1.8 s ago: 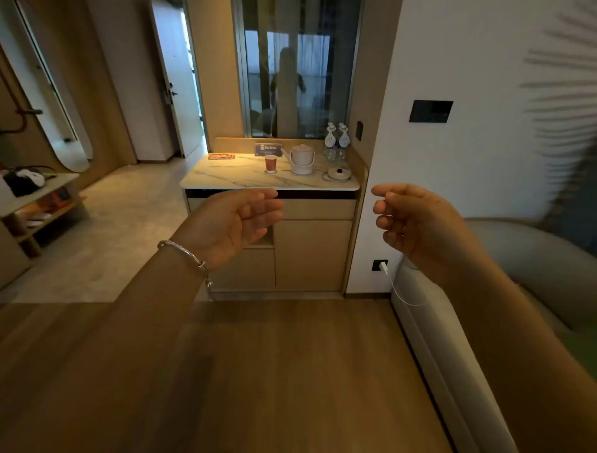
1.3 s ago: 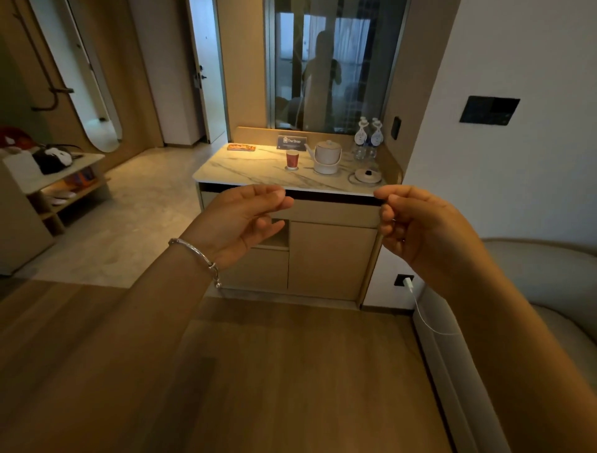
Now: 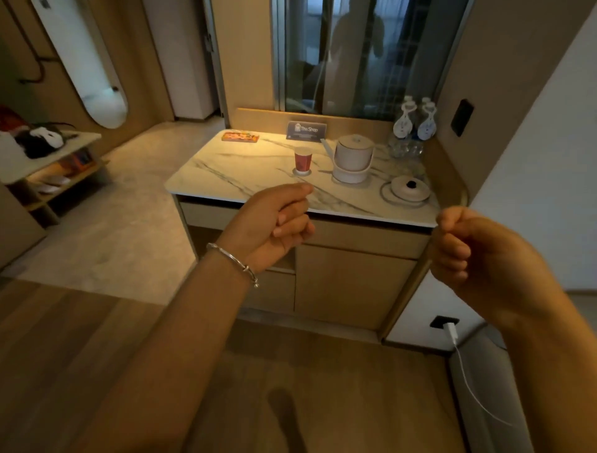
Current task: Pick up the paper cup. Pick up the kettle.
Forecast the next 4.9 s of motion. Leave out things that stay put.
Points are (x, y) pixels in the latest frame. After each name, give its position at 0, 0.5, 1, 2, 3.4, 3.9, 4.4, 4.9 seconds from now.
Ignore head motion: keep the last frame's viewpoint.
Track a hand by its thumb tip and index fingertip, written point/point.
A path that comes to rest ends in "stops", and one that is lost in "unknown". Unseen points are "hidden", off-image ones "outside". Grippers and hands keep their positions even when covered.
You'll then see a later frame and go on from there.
white electric kettle: (353, 159) (353, 159) (353, 159) (353, 159) (350, 140) (350, 139) (349, 140) (351, 132)
left hand: (311, 189)/(303, 198) (336, 150)/(326, 152) (327, 127)/(323, 124) (326, 102)/(325, 103) (316, 158)/(304, 142) (319, 158)/(307, 143) (317, 156)/(307, 143) (297, 158)/(293, 152)
right hand: (447, 235)/(448, 233) (432, 164)/(433, 156) (398, 129)/(397, 121) (375, 99)/(372, 95) (357, 146)/(366, 148) (368, 116)/(368, 119) (357, 118)/(360, 129) (351, 108)/(355, 120)

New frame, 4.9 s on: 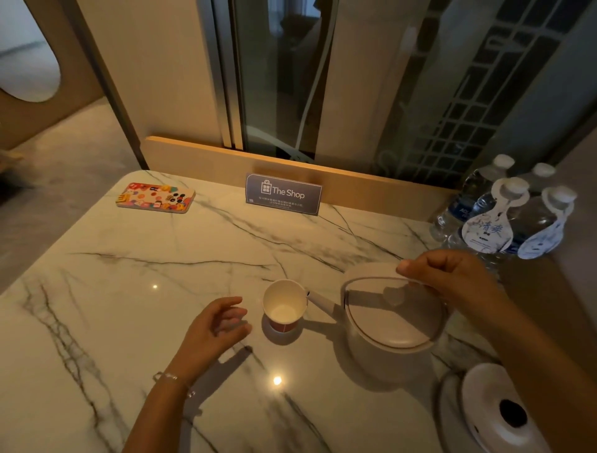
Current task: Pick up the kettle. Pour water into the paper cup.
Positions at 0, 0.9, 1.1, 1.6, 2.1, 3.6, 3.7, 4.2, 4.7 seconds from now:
left hand: (249, 328)/(243, 300) (235, 304)/(239, 303) (238, 303)/(241, 302) (242, 300)/(246, 302) stops
right hand: (402, 265)/(404, 282) (364, 252)/(371, 268) (362, 251)/(369, 266) (362, 251)/(372, 266) (366, 250)/(376, 266) (365, 249)/(382, 265) (365, 249)/(383, 266) (367, 245)/(383, 262) (365, 246)/(379, 261)

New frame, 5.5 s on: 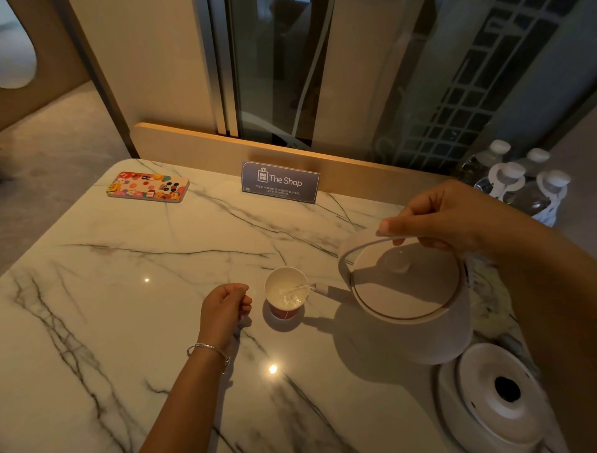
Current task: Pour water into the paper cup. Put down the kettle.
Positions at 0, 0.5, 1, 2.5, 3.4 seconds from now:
white electric kettle: (408, 295) (409, 293) (412, 290) (384, 284) (406, 307)
right hand: (378, 225)/(387, 240) (382, 226)/(392, 240) (382, 220)/(391, 234) (413, 216)/(405, 236) (438, 246)/(431, 266)

